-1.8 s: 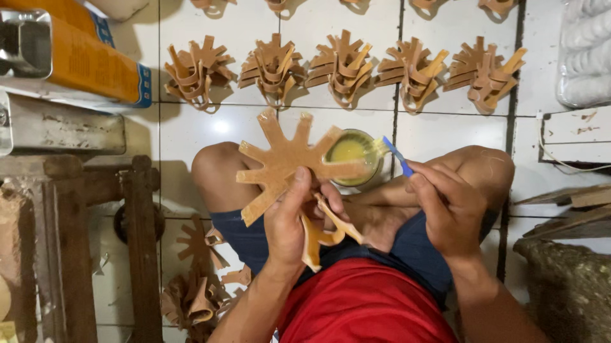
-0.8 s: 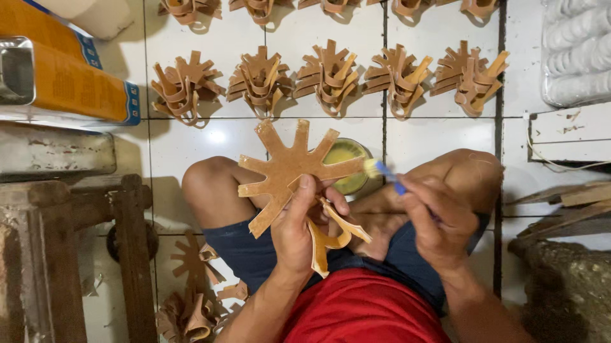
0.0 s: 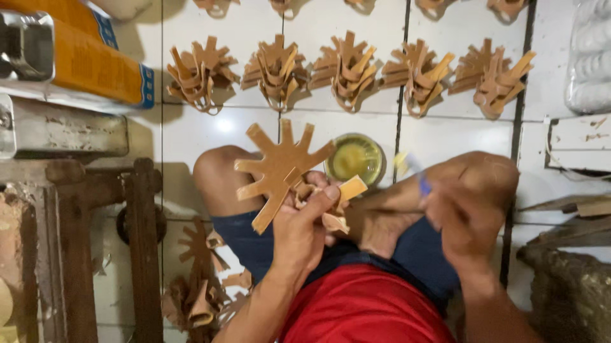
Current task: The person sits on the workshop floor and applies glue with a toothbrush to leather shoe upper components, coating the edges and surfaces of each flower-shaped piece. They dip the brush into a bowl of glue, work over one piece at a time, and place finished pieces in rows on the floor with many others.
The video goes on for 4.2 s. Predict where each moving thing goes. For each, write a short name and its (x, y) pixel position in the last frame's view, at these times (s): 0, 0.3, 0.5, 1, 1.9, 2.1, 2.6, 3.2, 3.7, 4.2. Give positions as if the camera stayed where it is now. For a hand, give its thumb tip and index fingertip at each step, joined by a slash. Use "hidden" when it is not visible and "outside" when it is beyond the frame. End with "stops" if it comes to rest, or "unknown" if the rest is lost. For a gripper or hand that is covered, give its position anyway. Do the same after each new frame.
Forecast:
blue toothbrush: (418, 176) (385, 189) (404, 166) (392, 177) outside outside outside (345, 134) (355, 151) (332, 168)
flower-shaped tan leather piece: (284, 173) (282, 172) (279, 170) (284, 169) outside outside outside stops
flower-shaped tan leather piece: (216, 250) (216, 250) (216, 250) (216, 250) (216, 250) (216, 250) (216, 250) (216, 250) (182, 222) (306, 187)
left hand: (332, 189)/(323, 185) (333, 187)/(323, 189) (327, 184)/(318, 187) (335, 188)/(325, 188) (279, 102)/(289, 88) (286, 99)/(296, 85) (285, 95)/(297, 83) (233, 167)/(228, 157) (181, 228)/(172, 220) (252, 216)/(228, 199)
right hand: (433, 190)/(425, 190) (401, 202)/(396, 184) (416, 188)/(412, 170) (414, 189)/(408, 173) (328, 8)/(335, 10) outside outside (337, 150)/(331, 150) (342, 164)/(336, 164) (327, 197)/(323, 191)

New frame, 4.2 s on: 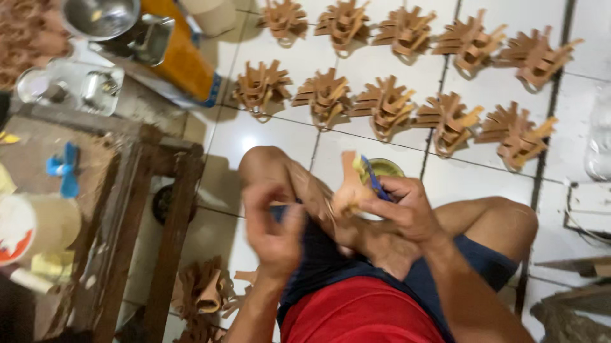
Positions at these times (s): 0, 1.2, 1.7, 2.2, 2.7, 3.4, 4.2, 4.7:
blue toothbrush: (372, 179) (390, 198) (414, 182) (380, 174) (428, 156) (370, 190) (308, 178) (300, 140)
flower-shaped tan leather piece: (347, 191) (369, 213) (356, 193) (362, 196) (351, 199) (323, 242) (274, 252) (235, 242)
left hand: (302, 200)/(287, 180) (351, 192)/(360, 189) (346, 199)/(344, 182) (331, 197)/(328, 185) (332, 204)/(331, 188) (311, 231)/(319, 226) (276, 270)/(285, 252) (225, 242)/(230, 228)
right hand: (363, 204)/(360, 199) (374, 214)/(377, 212) (384, 193)/(388, 171) (363, 188)/(369, 178) (424, 169)/(405, 155) (352, 214)/(351, 199) (298, 216)/(297, 190) (297, 154)/(297, 135)

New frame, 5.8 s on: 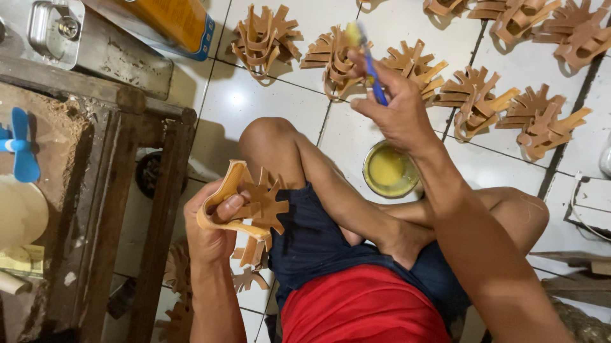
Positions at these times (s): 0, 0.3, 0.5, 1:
blue toothbrush: (370, 70) (413, 37) (390, 124) (414, 176)
flower-shaped tan leather piece: (248, 205) (249, 204) (269, 194) (318, 190)
left hand: (237, 200)/(236, 182) (237, 199)/(238, 182) (252, 192)/(250, 176) (302, 172)/(300, 158)
right hand: (364, 78)/(362, 83) (406, 57)/(388, 57) (403, 136)/(396, 132) (435, 196)/(429, 180)

